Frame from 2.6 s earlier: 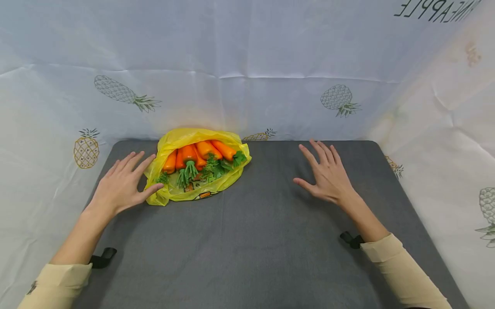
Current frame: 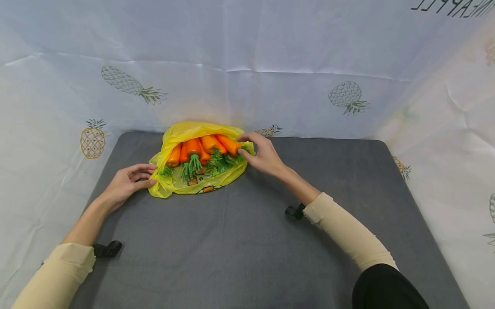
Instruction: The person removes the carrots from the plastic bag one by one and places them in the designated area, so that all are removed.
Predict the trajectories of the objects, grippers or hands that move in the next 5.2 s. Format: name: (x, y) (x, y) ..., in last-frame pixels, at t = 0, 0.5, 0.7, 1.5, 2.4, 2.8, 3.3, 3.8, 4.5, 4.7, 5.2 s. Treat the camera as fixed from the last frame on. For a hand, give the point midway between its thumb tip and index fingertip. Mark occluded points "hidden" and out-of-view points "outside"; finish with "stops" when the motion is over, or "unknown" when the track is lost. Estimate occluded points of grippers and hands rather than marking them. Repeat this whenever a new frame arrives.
orange carrot with broad green leaves: (229, 144) (229, 145) (228, 145) (230, 144) (237, 143) (246, 142) (261, 136) (277, 138) (276, 147) (274, 148) (271, 150)
right hand: (237, 146) (233, 146) (232, 146) (232, 147) (245, 147) (255, 148) (271, 143) (285, 145) (281, 152) (279, 153) (274, 157)

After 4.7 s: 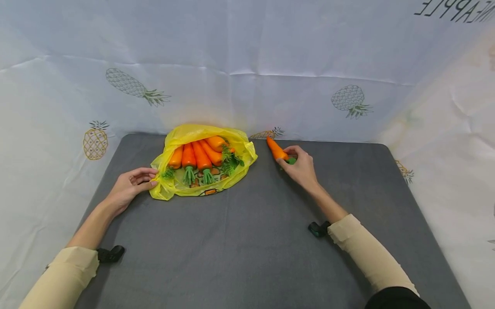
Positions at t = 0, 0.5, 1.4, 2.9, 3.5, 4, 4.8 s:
right hand: (281, 156) (276, 159) (274, 152) (221, 139) (214, 141) (216, 141) (224, 142)

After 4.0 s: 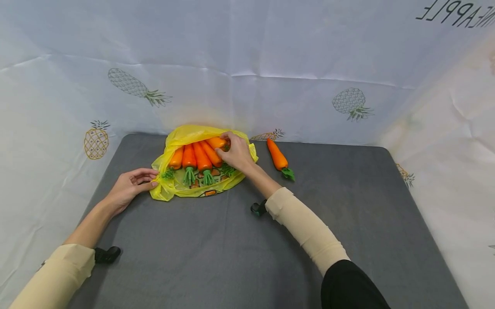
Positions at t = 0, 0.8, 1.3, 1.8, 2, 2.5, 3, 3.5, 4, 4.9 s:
plump orange carrot with frilly leaves: (217, 142) (221, 144) (230, 143) (262, 143) (277, 140) (292, 144) (294, 150) (290, 152) stops
right hand: (216, 142) (225, 143) (235, 144) (270, 144) (286, 142) (299, 146) (300, 152) (297, 159) (297, 162) (290, 148)

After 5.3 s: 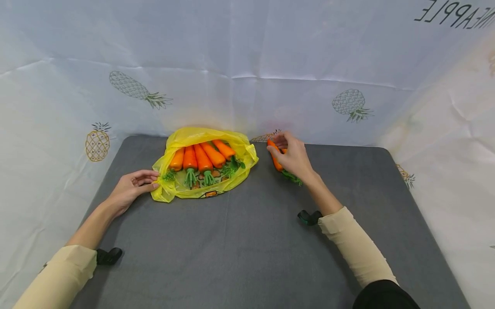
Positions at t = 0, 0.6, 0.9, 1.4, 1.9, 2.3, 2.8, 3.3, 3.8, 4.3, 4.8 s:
slim orange carrot with dark leaves: (225, 149) (225, 149) (225, 149) (225, 149) (224, 150) (224, 150) (226, 151) (233, 154) (249, 150) (277, 144) (301, 145)
right hand: (271, 143) (241, 142) (233, 143) (226, 148) (226, 150) (227, 152) (231, 154) (239, 158) (257, 157) (286, 151) (309, 152)

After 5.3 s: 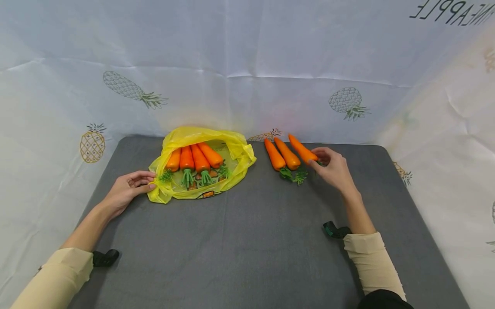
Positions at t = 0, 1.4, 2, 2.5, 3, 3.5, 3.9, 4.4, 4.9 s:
right hand: (312, 157) (302, 162) (307, 158) (297, 153) (276, 149) (255, 154) (240, 156) (223, 157) (215, 158)

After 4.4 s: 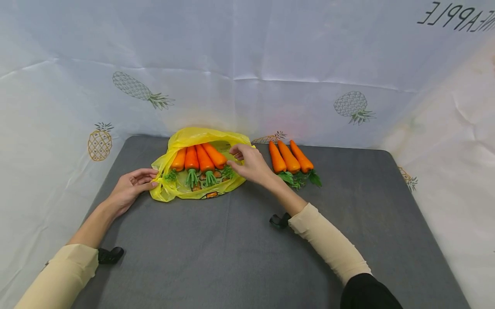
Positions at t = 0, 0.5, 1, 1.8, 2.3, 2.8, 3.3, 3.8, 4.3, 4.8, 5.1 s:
long orange carrot with green leaves: (216, 156) (216, 156) (215, 156) (220, 155) (222, 157) (242, 152) (272, 142) (299, 143) (312, 153) (311, 158) (309, 157)
right hand: (227, 158) (220, 159) (217, 159) (226, 159) (230, 162) (252, 157) (283, 148) (311, 150) (322, 158) (320, 162) (317, 164)

